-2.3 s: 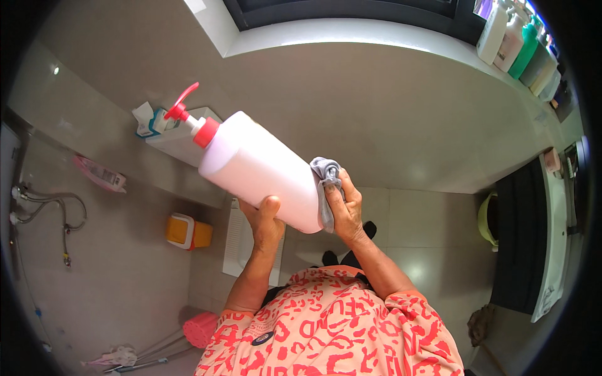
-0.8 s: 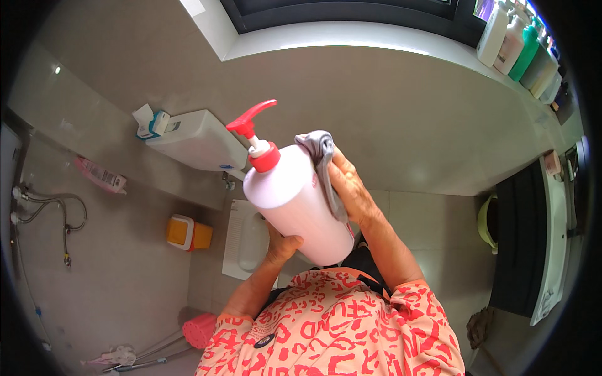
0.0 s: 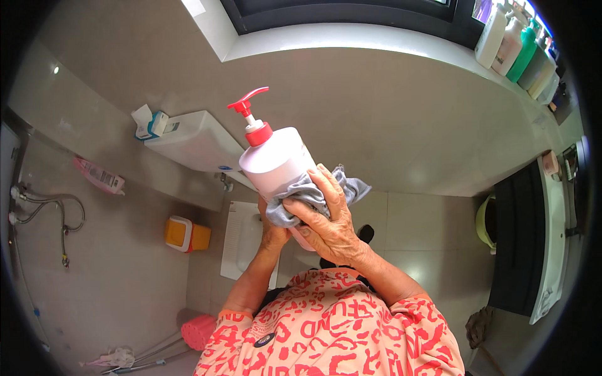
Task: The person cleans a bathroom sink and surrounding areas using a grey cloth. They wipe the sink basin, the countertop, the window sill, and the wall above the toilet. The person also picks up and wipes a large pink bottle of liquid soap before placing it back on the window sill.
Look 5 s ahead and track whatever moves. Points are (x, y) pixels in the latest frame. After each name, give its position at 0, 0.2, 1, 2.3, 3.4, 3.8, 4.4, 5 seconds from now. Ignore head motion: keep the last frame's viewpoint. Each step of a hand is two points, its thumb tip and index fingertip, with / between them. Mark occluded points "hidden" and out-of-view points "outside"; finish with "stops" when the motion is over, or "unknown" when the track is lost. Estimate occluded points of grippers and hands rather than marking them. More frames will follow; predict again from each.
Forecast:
large pink pump bottle: (285, 180) (288, 175) (304, 216) (265, 163) (249, 165) (247, 164) (260, 168) (265, 165)
grey cloth: (310, 196) (303, 184) (323, 158) (330, 203) (303, 208) (314, 192) (318, 166) (326, 172)
left hand: (289, 194)/(282, 174) (303, 204)/(280, 173) (300, 251)/(298, 197) (253, 178)/(249, 151) (228, 178)/(237, 150) (225, 170)/(234, 155) (249, 176)/(248, 156) (255, 181)/(253, 154)
right hand: (298, 224)/(286, 204) (302, 205)/(287, 185) (304, 180)/(296, 153) (332, 196)/(318, 190) (311, 179)/(292, 180) (301, 204)/(309, 183) (318, 162)/(311, 159) (328, 168)/(320, 163)

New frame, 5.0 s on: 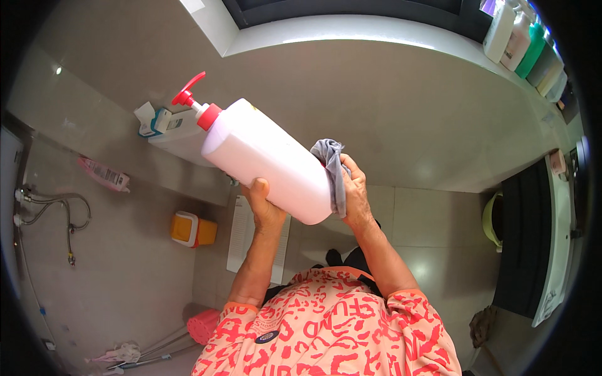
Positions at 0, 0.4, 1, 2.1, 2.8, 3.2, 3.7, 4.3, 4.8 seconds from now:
large pink pump bottle: (267, 162) (277, 148) (260, 167) (297, 195) (309, 188) (330, 199) (311, 183) (311, 185) (326, 203)
grey cloth: (331, 169) (349, 161) (332, 176) (344, 175) (376, 169) (368, 166) (314, 185) (328, 181) (360, 175)
left hand: (256, 179)/(256, 150) (264, 170)/(247, 145) (259, 191)/(256, 162) (273, 235)/(292, 182) (305, 222)/(306, 177) (330, 232)/(319, 181) (329, 221)/(295, 174) (330, 219)/(294, 174) (323, 238)/(311, 178)
right hand: (332, 165)/(325, 159) (351, 159)/(338, 143) (333, 175)/(322, 161) (345, 175)/(328, 152) (377, 164)/(378, 147) (361, 161)/(360, 142) (309, 198)/(314, 180) (324, 191)/(329, 173) (356, 159)/(346, 151)

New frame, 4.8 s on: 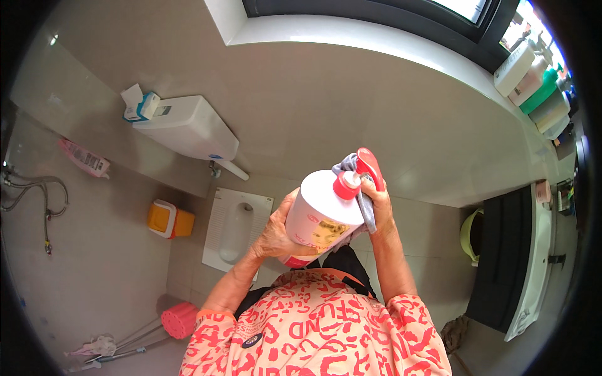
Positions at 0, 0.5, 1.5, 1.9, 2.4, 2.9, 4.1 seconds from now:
large pink pump bottle: (322, 216) (338, 220) (320, 128) (319, 122) (285, 74) outside outside
grey cloth: (362, 193) (338, 178) (348, 90) (358, 145) (354, 134) (310, 44) (306, 3)
left hand: (316, 251)/(308, 188) (321, 251)/(330, 199) (329, 160)/(303, 124) (325, 154)/(296, 117) (293, 108)/(259, 79) (285, 7)/outside (280, 38)/(257, 18)
right hand: (360, 176)/(350, 167) (355, 176)/(334, 189) (348, 87)/(330, 81) (336, 118)/(322, 123) (354, 130)/(350, 129) (306, 37)/(311, 23) (310, 7)/outside

